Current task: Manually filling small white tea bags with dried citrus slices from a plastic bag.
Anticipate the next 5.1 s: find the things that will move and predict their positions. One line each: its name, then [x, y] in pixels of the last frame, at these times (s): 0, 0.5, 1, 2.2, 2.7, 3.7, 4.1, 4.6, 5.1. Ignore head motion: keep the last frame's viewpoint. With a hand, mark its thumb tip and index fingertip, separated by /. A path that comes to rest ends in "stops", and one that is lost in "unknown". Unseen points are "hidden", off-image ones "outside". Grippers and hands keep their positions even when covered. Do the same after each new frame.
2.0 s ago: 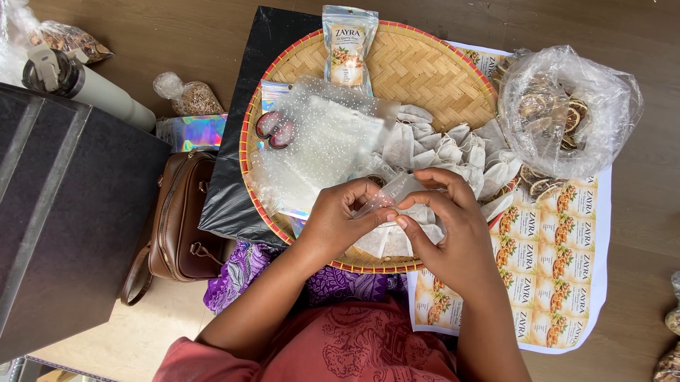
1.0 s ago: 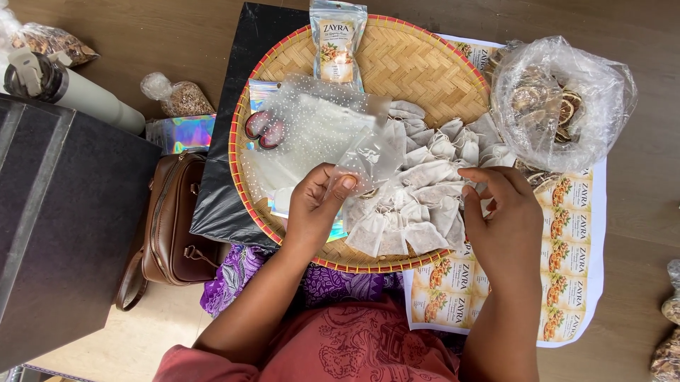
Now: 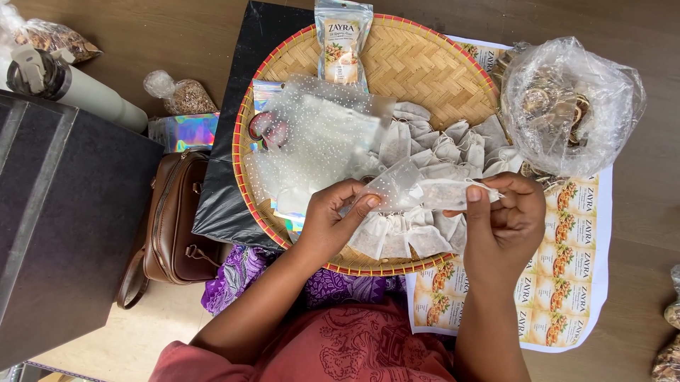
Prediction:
clear dotted plastic pouch: [393, 188] [394, 201] [399, 187] [394, 197] [385, 199] [386, 197] [387, 200] [392, 201] [386, 203]
white tea bag: [450, 193] [408, 200] [395, 196] [391, 206] [383, 207] [384, 204] [386, 206] [389, 208] [383, 212]
dried citrus slice: hidden hidden hidden hidden hidden hidden hidden [506, 160] [413, 194]
left hand: [378, 196]/[377, 203] [383, 206]/[388, 201] [377, 203]/[382, 180] [383, 214]/[382, 173] [381, 214]/[382, 180] [364, 206]/[364, 202] [370, 207]/[369, 202] [375, 210]/[370, 199] [379, 208]/[380, 198]
right hand: [480, 194]/[492, 194] [409, 193]/[437, 193] [386, 199]/[397, 188] [402, 200]/[404, 193] [388, 205]/[395, 198] [531, 139]/[574, 89] [559, 125]/[553, 117] [521, 161]/[532, 146] [426, 190]/[427, 177]

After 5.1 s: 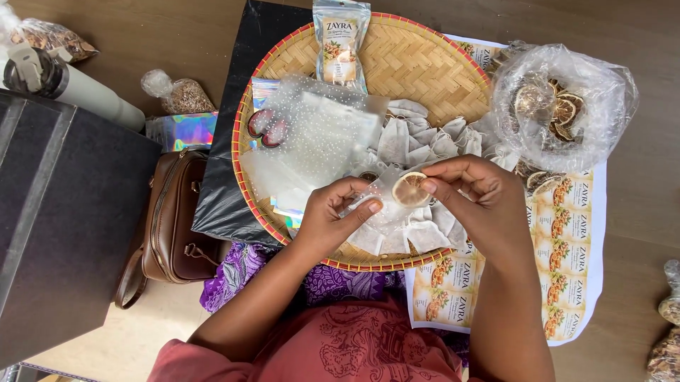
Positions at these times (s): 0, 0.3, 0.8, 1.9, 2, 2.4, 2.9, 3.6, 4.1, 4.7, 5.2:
clear dotted plastic pouch: [385, 198] [388, 197] [389, 192] [394, 194] [393, 195] [393, 196] [379, 201] [398, 198] [401, 205] [395, 200] [398, 198]
white tea bag: [382, 207] [385, 206] [385, 200] [389, 203] [390, 203] [390, 204] [377, 209] [396, 211] [400, 217] [391, 214] [394, 211]
dried citrus slice: [412, 189] [402, 194] [399, 196] [396, 201] [395, 200] [393, 200] [376, 208] [397, 209] [404, 218] [392, 213] [394, 210]
left hand: [378, 203]/[379, 193] [379, 199]/[378, 189] [382, 210]/[381, 175] [376, 201]/[392, 169] [374, 201]/[391, 167] [377, 207]/[389, 166] [376, 195]/[381, 160] [389, 193]/[392, 184] [402, 205]/[405, 195] [383, 186]/[373, 157] [375, 190]/[363, 152]
right hand: [424, 185]/[426, 172] [407, 194]/[407, 183] [403, 184]/[403, 189] [406, 186]/[404, 184] [406, 183]/[404, 179] [404, 181]/[406, 184] [389, 194]/[391, 164] [419, 199]/[428, 198] [417, 198]/[432, 201] [418, 196]/[416, 194] [421, 203]/[426, 195]

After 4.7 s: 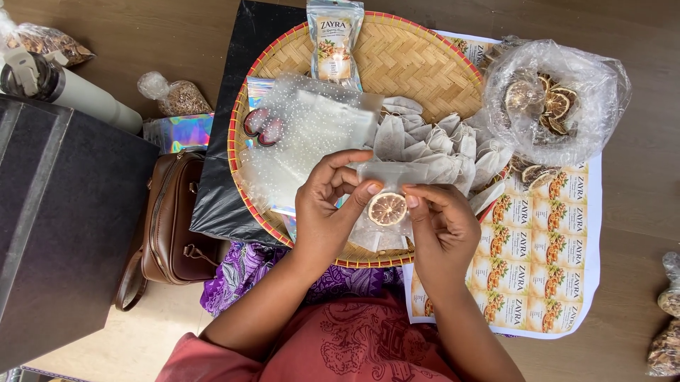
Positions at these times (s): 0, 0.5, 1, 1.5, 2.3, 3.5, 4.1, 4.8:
clear dotted plastic pouch: [389, 195] [391, 193] [393, 198] [393, 208] [394, 188] [392, 181] [392, 185] [388, 186]
white tea bag: [386, 209] [388, 206] [391, 208] [392, 213] [393, 192] [391, 184] [392, 188] [387, 189]
dried citrus slice: [387, 208] [388, 205] [390, 212] [392, 215] [394, 189] stops
left hand: [377, 182]/[367, 154] [369, 186]/[356, 148] [368, 195]/[380, 181] [373, 198]/[382, 190] [382, 180]/[381, 153] [378, 179]/[372, 140] [388, 185]/[387, 179] [314, 140]/[331, 111]
right hand: [412, 191]/[410, 189] [415, 198]/[419, 190] [415, 204]/[423, 187] [418, 205]/[419, 200] [421, 181]/[427, 171] [402, 182]/[414, 156] [402, 187]/[407, 179] [406, 185]/[407, 178]

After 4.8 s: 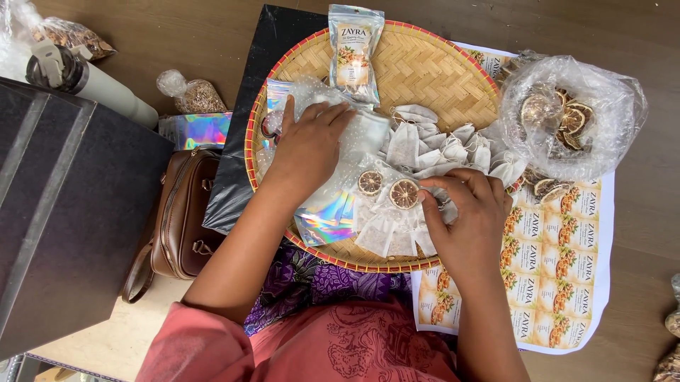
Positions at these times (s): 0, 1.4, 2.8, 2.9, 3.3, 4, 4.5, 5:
clear dotted plastic pouch: [331, 125] [352, 155] [417, 189] [414, 190] [412, 197] [417, 202] [397, 186] [391, 189]
left hand: [331, 143]/[349, 115] [346, 139]/[340, 155] [406, 186]/[413, 187] [413, 193]/[409, 189] [404, 206]/[405, 204] [427, 275]/[427, 224] [380, 184]/[370, 181] [371, 180]/[362, 184]
right hand: [422, 192]/[423, 185] [387, 189]/[397, 201] [419, 197]/[432, 189] [421, 198]/[434, 188] [428, 205]/[430, 207] [440, 205]/[428, 201] [452, 200]/[456, 181] [435, 233]/[431, 221]

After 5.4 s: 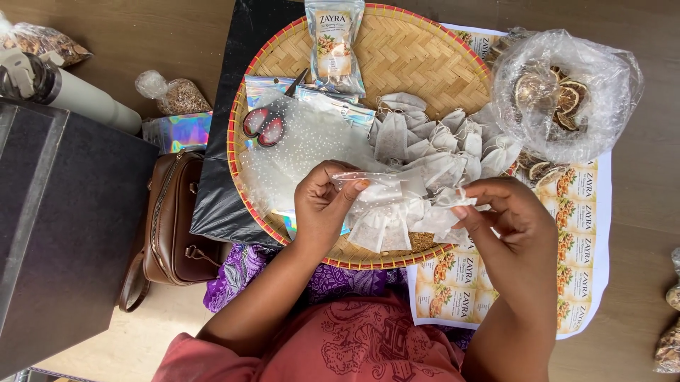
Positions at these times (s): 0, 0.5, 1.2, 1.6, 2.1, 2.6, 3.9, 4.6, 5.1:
clear dotted plastic pouch: [377, 190] [384, 191] [385, 192] [385, 193] [397, 195] [410, 191] [391, 197] stops
white tea bag: [446, 210] [419, 189] [400, 187] [390, 194] [397, 198] [405, 199] [392, 205] stops
left hand: [362, 181]/[354, 183] [367, 184]/[357, 183] [393, 204]/[381, 173] [387, 202]/[378, 168] [391, 200]/[382, 191] [384, 202]/[377, 150] [377, 203]/[374, 196] [375, 200]/[373, 193] [381, 200]/[379, 191]
right hand: [458, 208]/[463, 193] [447, 191]/[468, 186] [422, 182]/[440, 179] [420, 181]/[423, 184] [389, 206]/[394, 189] [441, 185]/[422, 194] [618, 129]/[611, 108] [552, 92]/[559, 86] [573, 100]/[579, 80]

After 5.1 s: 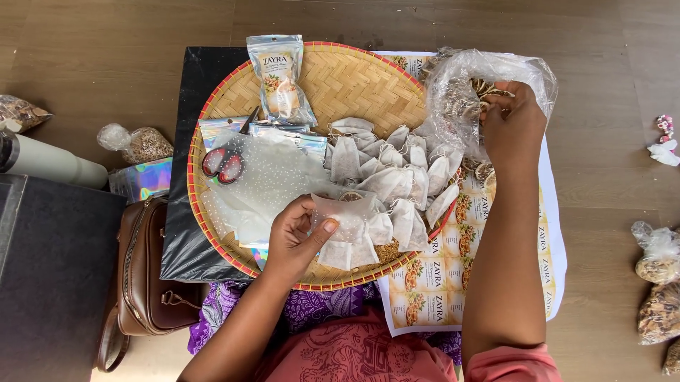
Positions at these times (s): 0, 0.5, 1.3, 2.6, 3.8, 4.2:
clear dotted plastic pouch: [342, 214] [339, 210] [341, 213] [334, 201] [331, 206] [329, 208]
white tea bag: [343, 222] [341, 218] [340, 222] [332, 210] [330, 219] [328, 220]
dried citrus slice: hidden [497, 103] [377, 168] [342, 201] [332, 214] [331, 216]
left hand: [335, 221]/[332, 213] [331, 214]/[325, 213] [335, 212]/[333, 199] [343, 220]/[335, 183] [319, 203]/[326, 172] [320, 202]/[324, 176]
right hand: [495, 107]/[497, 89] [513, 98]/[516, 93] [389, 168]/[397, 150] [345, 187]/[346, 178] [332, 197]/[330, 193] [333, 193]/[334, 192]

